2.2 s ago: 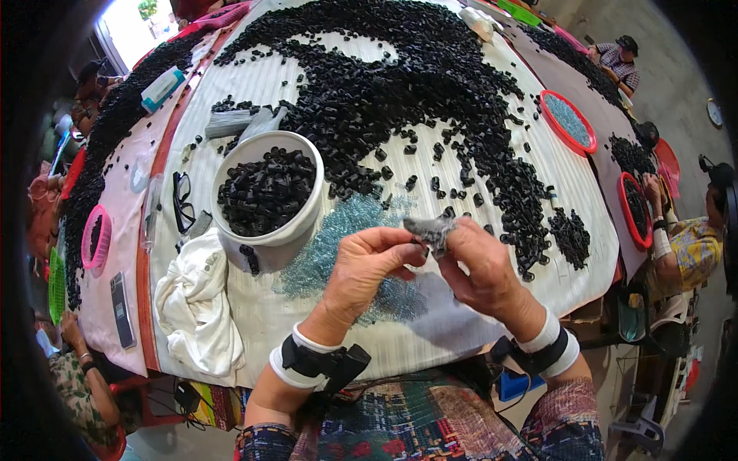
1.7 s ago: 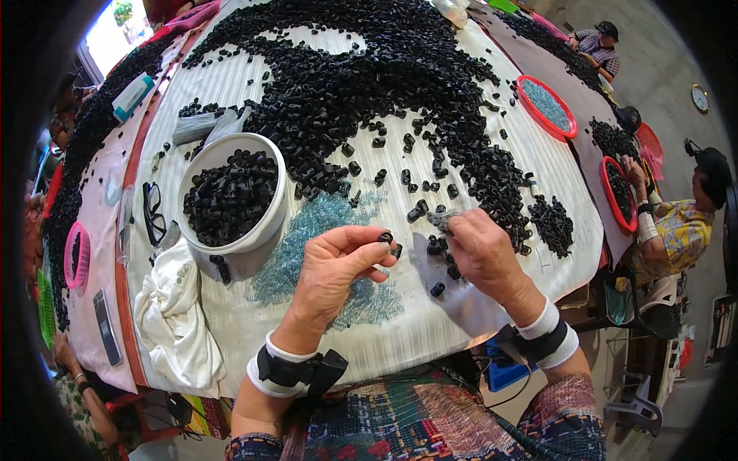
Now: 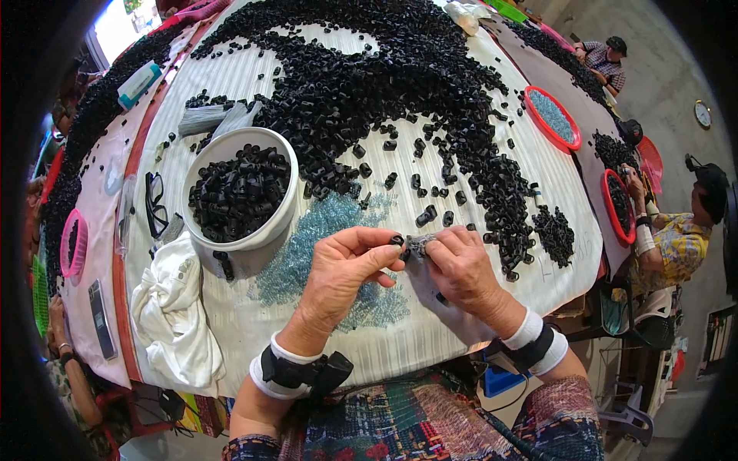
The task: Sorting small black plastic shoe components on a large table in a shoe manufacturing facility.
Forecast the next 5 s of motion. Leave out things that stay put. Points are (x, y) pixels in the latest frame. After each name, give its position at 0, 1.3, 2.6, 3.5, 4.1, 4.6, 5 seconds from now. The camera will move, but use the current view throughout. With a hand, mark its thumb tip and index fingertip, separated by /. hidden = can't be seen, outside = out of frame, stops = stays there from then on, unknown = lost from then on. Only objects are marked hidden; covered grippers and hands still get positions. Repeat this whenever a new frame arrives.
right hand: (434, 261)/(428, 248) (418, 246)/(426, 238) (404, 268)/(421, 257) (307, 188)/(309, 137) (447, 216)/(440, 199) (423, 229)/(415, 206) (411, 248)/(406, 216)

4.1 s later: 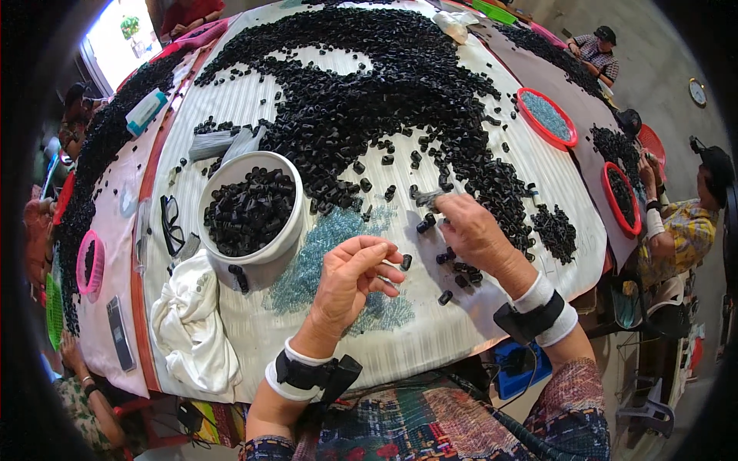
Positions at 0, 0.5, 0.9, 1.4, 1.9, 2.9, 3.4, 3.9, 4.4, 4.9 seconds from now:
small black plastic cap: hidden hidden (391, 245) (379, 237) (381, 235) (399, 251) stops
left hand: (377, 245)/(390, 247) (383, 245)/(392, 242) (377, 242)/(382, 236) (372, 240)/(377, 223) (379, 244)/(379, 226) (398, 260)/(396, 249) stops
right hand: (448, 222)/(439, 207) (423, 236)/(413, 215) (411, 254)/(403, 224) (431, 268)/(423, 259) (421, 263)/(414, 255) (415, 253)/(413, 243) (421, 254)/(420, 245) (453, 206)/(449, 187) (444, 228)/(441, 221) (446, 233)/(441, 224)

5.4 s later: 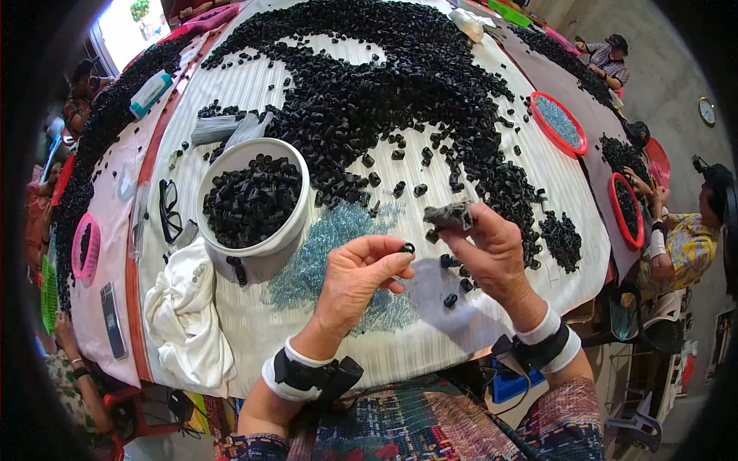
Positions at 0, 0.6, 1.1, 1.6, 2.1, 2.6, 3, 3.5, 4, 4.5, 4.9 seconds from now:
left hand: (402, 258)/(402, 246) (405, 257)/(405, 245) (405, 258)/(405, 251) (399, 257)/(404, 254) (403, 257)/(407, 257) (404, 258)/(411, 263) (411, 261)/(417, 265) (399, 248)/(418, 257) (407, 256)/(418, 255) (404, 257)/(409, 251) (403, 256)/(406, 248)
right hand: (444, 232)/(449, 222) (426, 249)/(431, 240) (428, 255)/(426, 244) (412, 271)/(421, 248) (408, 270)/(423, 255) (411, 275)/(427, 264) (416, 273)/(422, 255) (347, 215)/(343, 162) (471, 217)/(476, 212) (439, 243)/(438, 228) (430, 245)/(424, 227)

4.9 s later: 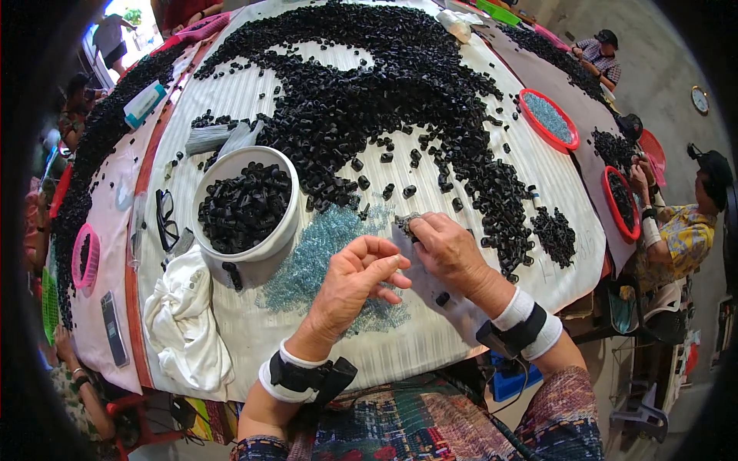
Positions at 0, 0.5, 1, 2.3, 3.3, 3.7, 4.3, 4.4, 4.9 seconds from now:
small black plastic cap: hidden hidden (399, 256) (370, 233) (383, 243) (396, 253) (397, 254) (397, 254) (383, 239)
left hand: (392, 257)/(396, 250) (396, 265)/(398, 258) (392, 259)/(394, 249) (367, 239)/(367, 230) (384, 251)/(382, 241) (398, 263)/(393, 254) (397, 260)/(399, 248) (397, 261)/(399, 248) (379, 248)/(381, 237)
right hand: (420, 246)/(414, 229) (421, 268)/(409, 235) (444, 230)/(440, 222) (427, 230)/(422, 219) (431, 238)/(425, 221) (422, 255)/(407, 242) (412, 252)/(416, 241) (413, 253)/(415, 243) (437, 234)/(430, 214)

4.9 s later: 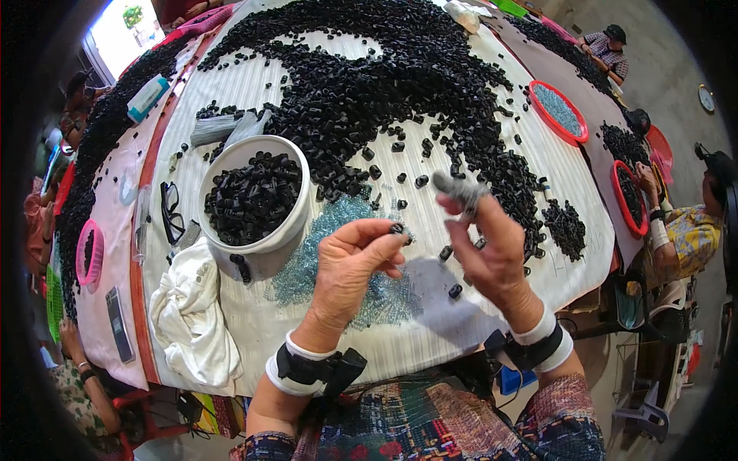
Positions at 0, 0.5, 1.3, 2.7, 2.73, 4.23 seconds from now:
small black plastic cap: (397, 229) (385, 221) (394, 223) (413, 242) (412, 242) (418, 259)
left hand: (392, 239)/(394, 227) (381, 230)/(381, 218) (389, 231)/(390, 219) (409, 251)/(410, 242) (408, 251)/(410, 242) (417, 261)/(422, 262)
right hand: (451, 225)/(446, 204) (420, 251)/(409, 238) (424, 251)/(419, 245) (431, 250)/(429, 241) (431, 250)/(428, 241) (419, 269)/(435, 261)

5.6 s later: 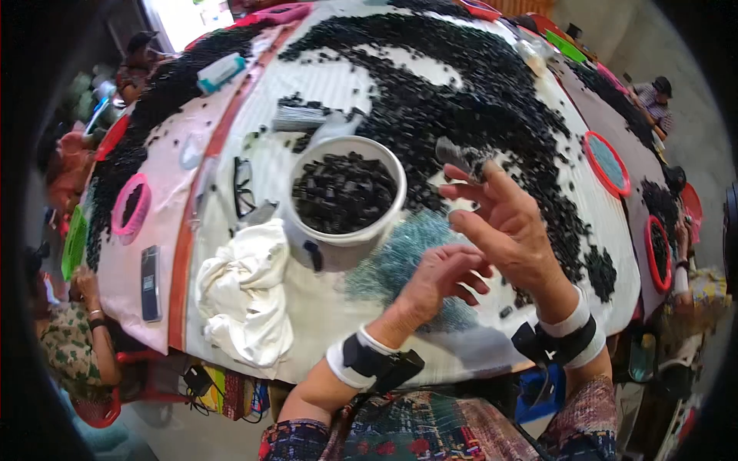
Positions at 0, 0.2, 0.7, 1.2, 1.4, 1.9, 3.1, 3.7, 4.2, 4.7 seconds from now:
small black plastic cap: hidden hidden hidden (472, 255) (467, 245) (470, 252) (483, 268) stops
left hand: (469, 251)/(483, 258) (462, 249)/(474, 252) (469, 262)/(476, 260) (471, 258)/(471, 255) (465, 250)/(467, 241) (471, 258)/(471, 249) (481, 274)/(480, 266) stops
right hand: (452, 210)/(453, 174) (535, 235)/(538, 232) (502, 285)/(504, 263) (505, 265)/(507, 247) (504, 265)/(504, 248) (501, 267)/(498, 250) (500, 261)/(508, 233) (493, 267)/(499, 253) stops

